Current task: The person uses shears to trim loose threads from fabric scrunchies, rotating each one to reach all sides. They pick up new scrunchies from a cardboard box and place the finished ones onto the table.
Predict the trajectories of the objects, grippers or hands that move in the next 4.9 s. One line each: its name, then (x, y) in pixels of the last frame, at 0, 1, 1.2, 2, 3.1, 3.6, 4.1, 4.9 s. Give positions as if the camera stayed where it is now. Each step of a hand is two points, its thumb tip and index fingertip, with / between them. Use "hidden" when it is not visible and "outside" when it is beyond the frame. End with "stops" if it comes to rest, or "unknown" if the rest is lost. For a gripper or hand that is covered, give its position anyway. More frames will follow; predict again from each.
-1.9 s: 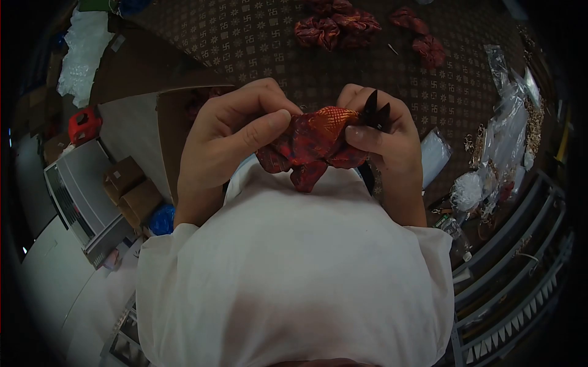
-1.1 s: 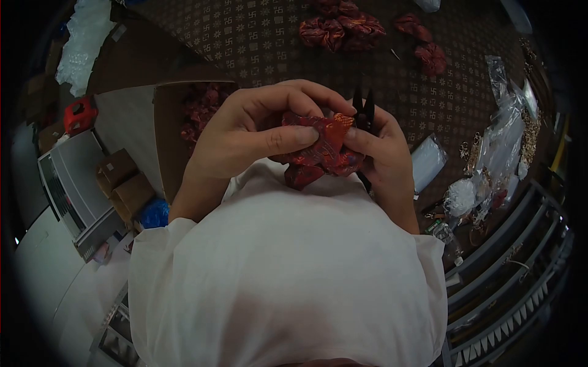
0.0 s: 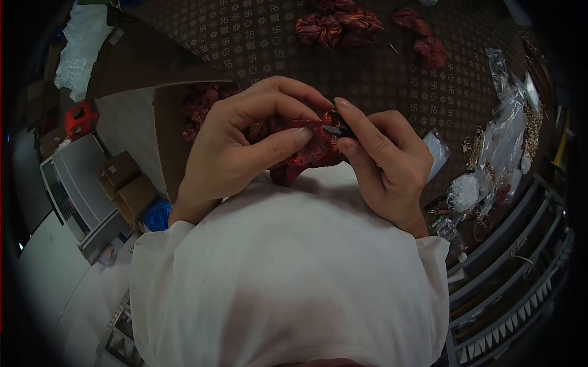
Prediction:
black thread shears: (342, 129) (335, 132) (334, 130) (332, 132) (353, 111) (379, 128) (358, 120) (385, 115)
red patterned scrunchie: (308, 147) (308, 151) (308, 151) (306, 154) (313, 150) (315, 151) (313, 159) (312, 133)
left hand: (303, 136)/(315, 125) (308, 140)/(318, 129) (310, 141)/(319, 129) (308, 142)/(314, 131) (305, 142)/(311, 130) (305, 147)/(312, 137) (310, 152)/(313, 143) (302, 153)/(301, 142)
right hand: (334, 143)/(342, 103) (332, 147)/(335, 110) (332, 145)/(335, 111) (330, 147)/(333, 113) (322, 116)/(329, 113) (342, 132)/(349, 109) (331, 136)/(328, 136) (348, 128)/(340, 120)

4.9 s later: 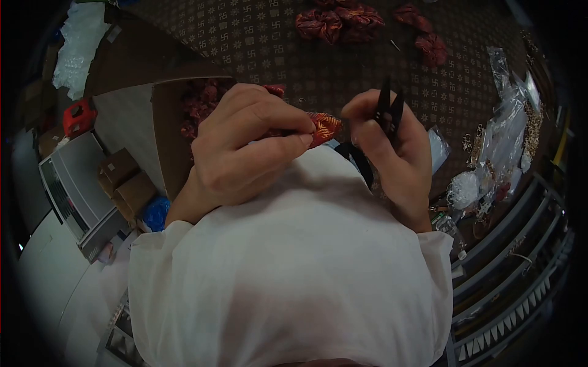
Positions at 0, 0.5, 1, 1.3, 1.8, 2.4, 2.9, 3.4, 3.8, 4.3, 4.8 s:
black thread shears: (389, 112) (344, 142) (340, 142) (340, 141) (371, 123) (359, 127) (372, 116) (398, 51) (436, 52) (389, 85) (384, 104)
red patterned scrunchie: (314, 129) (315, 127) (314, 128) (314, 127) (315, 127) (321, 161) (326, 149) hidden hidden hidden hidden
red patterned scrunchie: (431, 49) (431, 49) (431, 49) (431, 49) (431, 49) (431, 49) (431, 49) (431, 49) (411, 46) (317, 126) (318, 149)
left hand: (304, 150)/(303, 139) (306, 139)/(291, 139) (306, 141)/(291, 141) (304, 140)/(291, 140) (304, 141)/(291, 141) (312, 148)/(303, 134) (232, 77)/(241, 83) (198, 122)/(190, 111) (249, 98)/(241, 77) (305, 107)/(310, 95) (296, 139)/(303, 104)
right hand: (351, 125)/(342, 117) (342, 158)/(347, 119) (337, 154)/(341, 118) (335, 153)/(340, 118) (348, 144)/(358, 105) (337, 140)/(330, 130) (348, 127)/(338, 120) (390, 47)/(397, 40) (425, 51)/(427, 46) (363, 89)/(355, 76) (363, 115)/(357, 105)

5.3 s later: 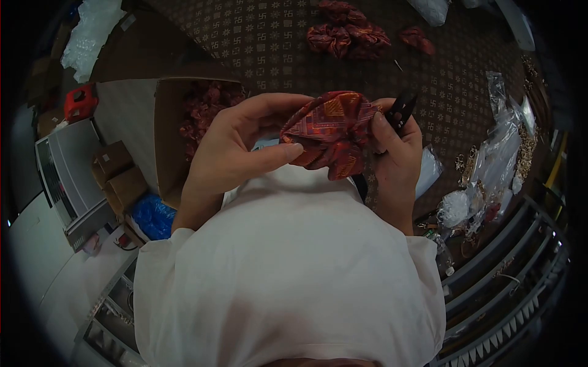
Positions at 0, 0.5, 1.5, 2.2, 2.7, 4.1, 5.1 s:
black thread shears: (400, 114) (374, 126) (393, 121) (381, 131) (377, 152) (380, 119) (371, 134)
red patterned scrunchie: (331, 133) (321, 143) (334, 122) (327, 127) (330, 133) (324, 130) (318, 152)
left hand: (299, 151)/(305, 98) (311, 138)/(308, 107) (293, 111)/(279, 101) (309, 135)/(307, 117) (320, 133)/(321, 113) (309, 125)/(317, 109) (314, 143)/(321, 127)
right hand: (374, 117)/(371, 108) (347, 136)/(347, 120) (360, 122)/(361, 113) (337, 150)/(352, 127) (343, 149)/(350, 140) (346, 128)/(344, 102) (357, 147)/(362, 109)

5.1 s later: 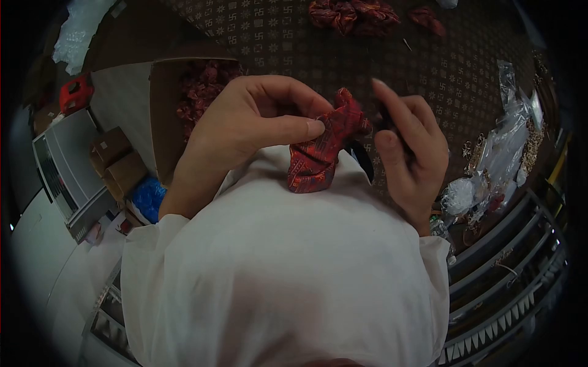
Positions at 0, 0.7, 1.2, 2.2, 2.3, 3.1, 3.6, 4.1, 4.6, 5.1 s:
black thread shears: (384, 119) (361, 127) (350, 129) (350, 133) (350, 133) (399, 105) (392, 113) (403, 124) (382, 125) (366, 136)
red patterned scrunchie: (323, 143) (323, 149) (321, 151) (321, 151) (321, 151) (328, 148) (335, 129) (342, 131) (324, 155) (319, 155)
left hand: (318, 129)/(326, 109) (319, 131)/(328, 112) (319, 134)/(328, 115) (315, 135)/(327, 116) (313, 136)/(327, 115) (316, 134)/(331, 111) (327, 126)/(339, 105) (331, 128)/(341, 108) (330, 142)/(337, 132) (329, 136)/(333, 122)
right hand: (367, 133)/(375, 90) (354, 142)/(363, 101) (345, 140)/(351, 103) (345, 144)/(352, 108) (344, 146)/(350, 109) (384, 118)/(388, 79) (356, 126)/(361, 102) (367, 143)/(372, 127) (358, 149)/(355, 124) (347, 147)/(362, 100)

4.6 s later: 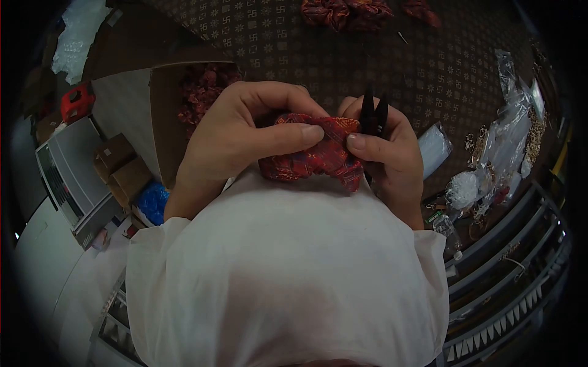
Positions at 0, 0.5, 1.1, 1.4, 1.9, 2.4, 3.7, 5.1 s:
black thread shears: (373, 117) (357, 130) (356, 122) (354, 118) (349, 132) (340, 137) (374, 124) (384, 97)
red patterned scrunchie: (314, 151) (309, 151) (314, 151) (315, 153) (317, 155) (314, 162) (319, 152) (308, 126)
left hand: (318, 138)/(326, 127) (318, 131)/(322, 117) (325, 129)/(326, 117) (327, 134)/(328, 122) (324, 137)/(328, 124) (322, 145)/(324, 137) (317, 123)/(318, 129) (296, 114)/(301, 106)
right hand: (350, 143)/(346, 118) (339, 142)/(349, 93) (345, 136)/(357, 97) (345, 132)/(356, 91) (346, 145)/(354, 106) (341, 154)/(342, 116) (338, 143)/(338, 122) (360, 99)/(348, 89)

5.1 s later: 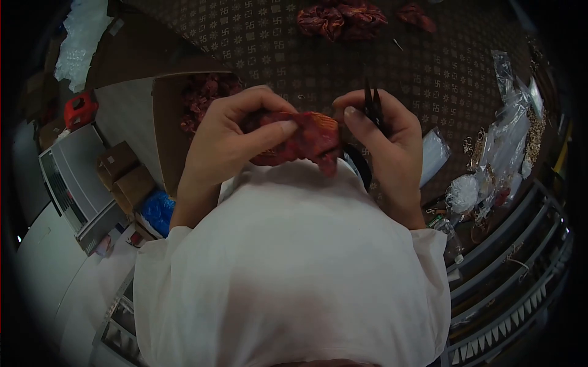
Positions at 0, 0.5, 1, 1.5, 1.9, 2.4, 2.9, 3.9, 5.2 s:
black thread shears: (373, 109) (391, 80) (401, 64) (335, 92) (366, 117) (380, 126) (357, 153) (355, 132) (328, 126)
red patterned scrunchie: (365, 21) (362, 19) (361, 81) (268, 143) (269, 159) (296, 179) (301, 199) (329, 129) (305, 114)
left hand: (290, 129)/(294, 120) (203, 117)/(192, 107) (294, 106)/(274, 69) (270, 143)/(271, 117) (267, 149)/(275, 132) (268, 161)/(274, 144) (293, 165)/(298, 154) (325, 138)/(324, 109) (297, 137)/(302, 111)
right hand: (350, 112)/(339, 102) (367, 27)/(375, 19) (393, 79)/(387, 67) (308, 108)/(308, 89) (326, 133)/(332, 109) (356, 139)/(347, 132) (325, 169)/(323, 158) (331, 141)/(318, 122) (337, 138)/(337, 113)

